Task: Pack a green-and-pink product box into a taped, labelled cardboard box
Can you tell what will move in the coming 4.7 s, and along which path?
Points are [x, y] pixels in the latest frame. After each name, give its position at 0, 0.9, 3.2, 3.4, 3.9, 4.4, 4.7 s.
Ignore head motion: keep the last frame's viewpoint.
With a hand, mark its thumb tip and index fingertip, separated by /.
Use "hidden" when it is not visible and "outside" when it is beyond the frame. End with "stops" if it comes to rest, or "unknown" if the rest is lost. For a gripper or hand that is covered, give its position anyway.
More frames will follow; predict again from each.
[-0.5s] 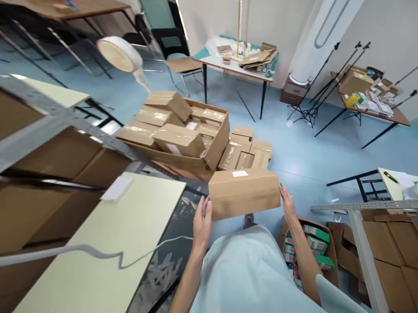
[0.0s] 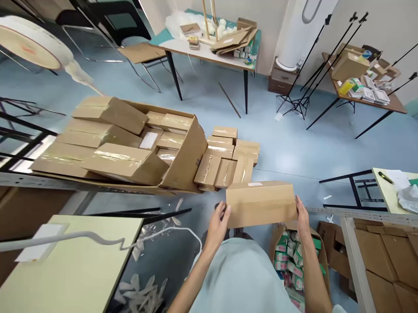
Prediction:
taped brown cardboard box with label: [261, 204] [261, 162] [238, 172] [241, 171] stops
left hand: [228, 205]/[224, 200] [241, 135]/[237, 137] [242, 155]/[243, 157] [219, 180]/[222, 182] [228, 189]/[229, 190] [236, 189]/[235, 191] [222, 199]/[221, 201]
right hand: [299, 201]/[296, 195] [280, 137]/[280, 141] [263, 159]/[265, 163] [251, 161]/[253, 161] [244, 156]/[245, 154] [253, 161]/[254, 160] [243, 168]/[244, 167]

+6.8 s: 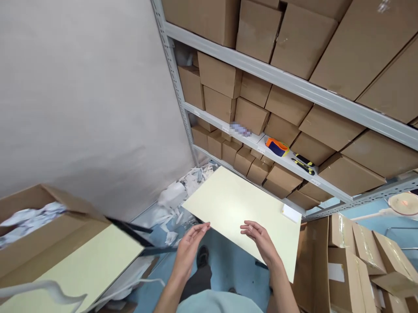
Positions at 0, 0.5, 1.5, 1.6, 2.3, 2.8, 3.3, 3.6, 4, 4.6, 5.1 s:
left hand: [205, 228]/[207, 227] [209, 192]/[211, 195] [215, 187]/[216, 176] [215, 186]/[216, 175] [215, 189]/[216, 177] [215, 190]/[216, 178] [215, 191]/[216, 179] [215, 192]/[216, 179] [215, 189]/[216, 177] [216, 188]/[216, 176] [217, 186]/[217, 175]
right hand: [249, 225]/[244, 223] [237, 202]/[235, 207] [237, 203]/[242, 193] [237, 203]/[242, 193] [237, 193]/[238, 185] [226, 135]/[233, 122] [222, 135]/[228, 123] [225, 135]/[230, 123] [219, 201]/[224, 187] [223, 215]/[229, 197] [225, 216]/[229, 199]

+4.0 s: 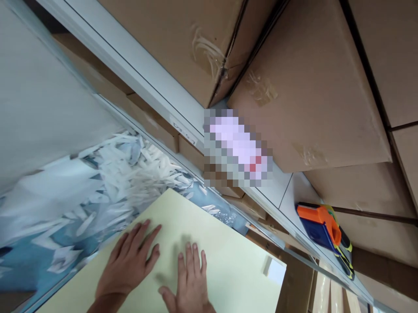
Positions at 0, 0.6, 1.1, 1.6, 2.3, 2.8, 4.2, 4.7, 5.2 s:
left hand: [155, 244]/[159, 226] [157, 243]/[160, 226] [160, 242]/[161, 228] [154, 279]/[162, 254] unknown
right hand: [159, 289]/[176, 251] [168, 292]/[185, 258] [171, 287]/[185, 254] [192, 266]/[200, 242] unknown

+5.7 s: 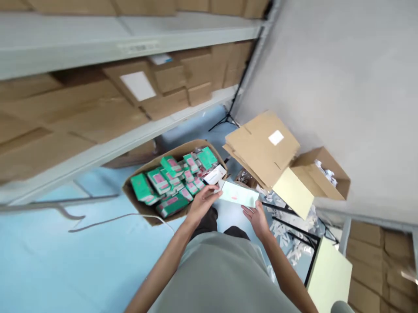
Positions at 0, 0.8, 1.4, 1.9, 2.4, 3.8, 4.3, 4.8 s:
green-and-pink product box: [238, 195] outside outside outside outside outside outside outside
left hand: [224, 192]/[218, 191] outside outside outside outside outside outside outside
right hand: [256, 201]/[254, 201] outside outside outside outside outside outside outside

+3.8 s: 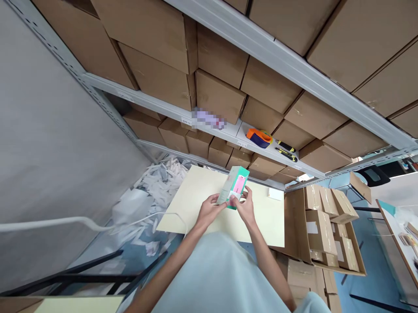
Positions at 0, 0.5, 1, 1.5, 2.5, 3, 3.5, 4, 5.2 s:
green-and-pink product box: [234, 186] [233, 188] [232, 185] [233, 189] [234, 191] [235, 189] [232, 195] [234, 195] [229, 195]
left hand: [229, 203]/[222, 196] [224, 206]/[225, 199] [228, 205]/[220, 195] [227, 206]/[229, 203] [228, 205]/[229, 204] [232, 207]/[223, 199] [228, 209]/[229, 206] [230, 211]/[222, 202] [227, 210]/[226, 206]
right hand: [232, 197]/[243, 187] [230, 196]/[239, 183] [228, 194]/[247, 181] [232, 198]/[242, 183] [234, 198]/[244, 182] [231, 194]/[252, 182] [233, 198]/[243, 184] [233, 196]/[250, 187] [228, 196]/[241, 181]

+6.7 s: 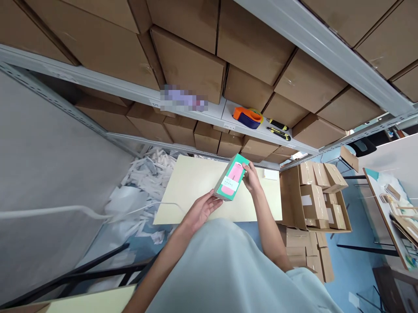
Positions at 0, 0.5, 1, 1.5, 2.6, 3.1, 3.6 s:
green-and-pink product box: [231, 177] [219, 189] [212, 198] [230, 175] [210, 187] [191, 186] [184, 177]
left hand: [214, 190]/[216, 191] [215, 192]/[215, 190] [198, 183]/[203, 186] [224, 194]/[214, 180] [204, 205]/[199, 198] [186, 198]/[182, 195] [179, 187]/[180, 186]
right hand: [242, 164]/[243, 163] [222, 193]/[224, 182] [213, 218]/[215, 213] [248, 166]/[243, 168] [226, 182]/[229, 177] [190, 201]/[199, 192] [184, 187]/[192, 181]

